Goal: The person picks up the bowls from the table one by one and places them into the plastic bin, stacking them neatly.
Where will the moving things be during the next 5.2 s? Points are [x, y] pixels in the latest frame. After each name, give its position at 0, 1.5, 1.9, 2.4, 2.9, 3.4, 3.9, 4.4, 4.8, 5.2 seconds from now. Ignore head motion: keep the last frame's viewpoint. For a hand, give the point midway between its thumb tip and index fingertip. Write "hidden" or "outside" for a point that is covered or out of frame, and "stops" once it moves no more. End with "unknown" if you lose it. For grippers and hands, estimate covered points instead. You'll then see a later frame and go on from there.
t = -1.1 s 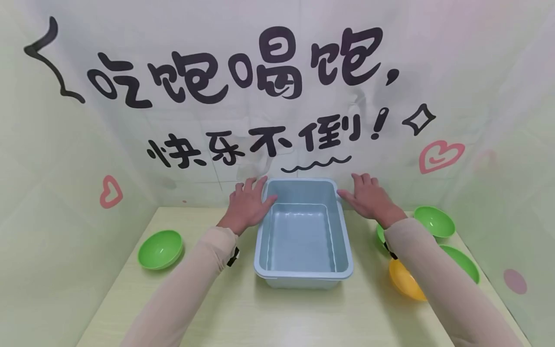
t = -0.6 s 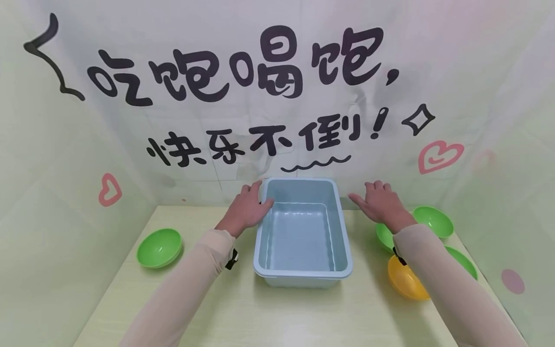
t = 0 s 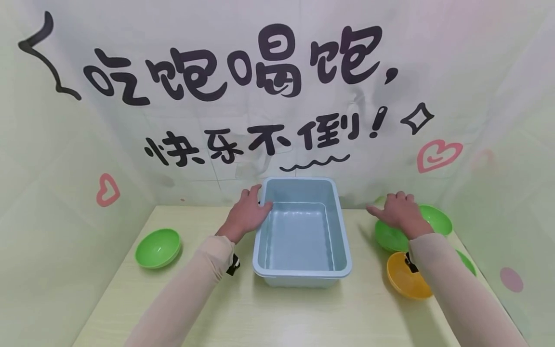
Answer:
green plastic bowl: [394, 235] [391, 233] [391, 232] [390, 231] [390, 227] [383, 218] [376, 205] [366, 189] [355, 182] [343, 182]
right hand: [371, 208] [379, 233] [378, 231] [376, 229] [376, 225] [369, 216] [362, 201] [354, 185] [341, 179] [330, 179]

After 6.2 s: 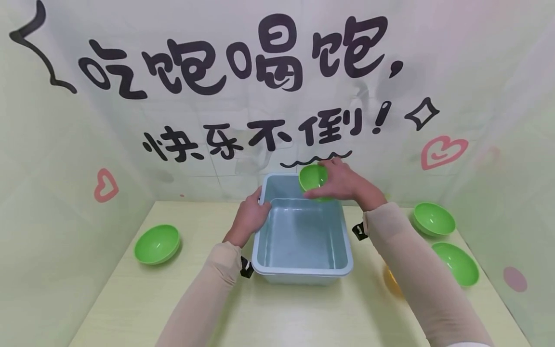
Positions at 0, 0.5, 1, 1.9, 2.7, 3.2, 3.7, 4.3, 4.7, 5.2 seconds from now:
green plastic bowl: [317, 182] [303, 184] [298, 192] [295, 204] [300, 209] [301, 213] [302, 219] [301, 217] stops
right hand: [304, 180] [290, 182] [286, 189] [282, 203] [288, 208] [289, 211] [291, 219] [293, 218] [292, 214] [289, 211]

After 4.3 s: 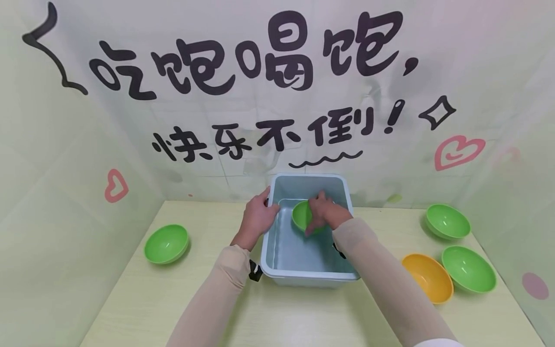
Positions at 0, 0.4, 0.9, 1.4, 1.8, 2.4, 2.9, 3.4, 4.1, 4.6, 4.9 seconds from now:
right hand: [301, 219] [301, 215] [298, 212] [293, 197] [296, 183] [333, 163] [360, 173] [379, 184] [396, 210] [404, 230] [408, 236]

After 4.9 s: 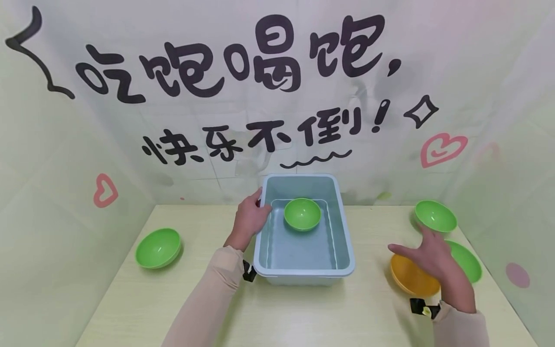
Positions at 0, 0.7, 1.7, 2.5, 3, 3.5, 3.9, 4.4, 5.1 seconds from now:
orange plastic bowl: [415, 273] [414, 272] [399, 265] [395, 263] [395, 262] [397, 247] [399, 238] [393, 221] [377, 202]
right hand: [397, 232] [403, 255] [388, 256] [384, 256] [384, 253] [387, 240] [388, 230] [381, 213] [366, 195]

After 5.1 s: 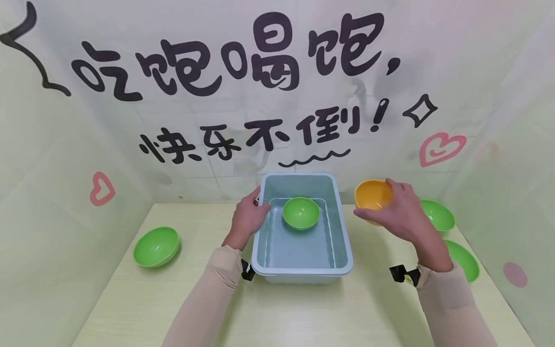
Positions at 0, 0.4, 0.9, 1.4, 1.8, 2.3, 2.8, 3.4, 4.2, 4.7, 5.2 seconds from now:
orange plastic bowl: [376, 201] [362, 195] [345, 190] [328, 183] [317, 182] [309, 186] [303, 189] [303, 193] [299, 200] [301, 205] [300, 208]
right hand: [364, 194] [350, 186] [334, 181] [317, 176] [307, 175] [300, 179] [293, 183] [292, 189] [290, 195] [291, 202] [290, 206]

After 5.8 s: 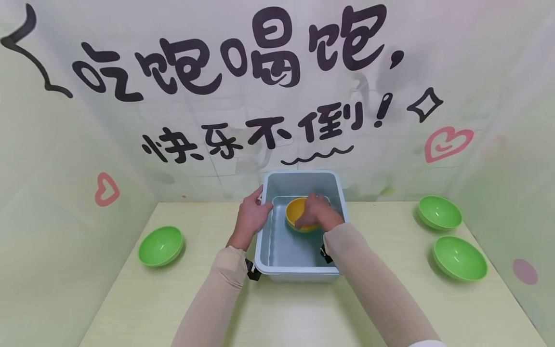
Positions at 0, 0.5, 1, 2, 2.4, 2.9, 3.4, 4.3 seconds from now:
right hand: [295, 213] [296, 210] [296, 207] [284, 186] [285, 179] [305, 171] [329, 171] [379, 173]

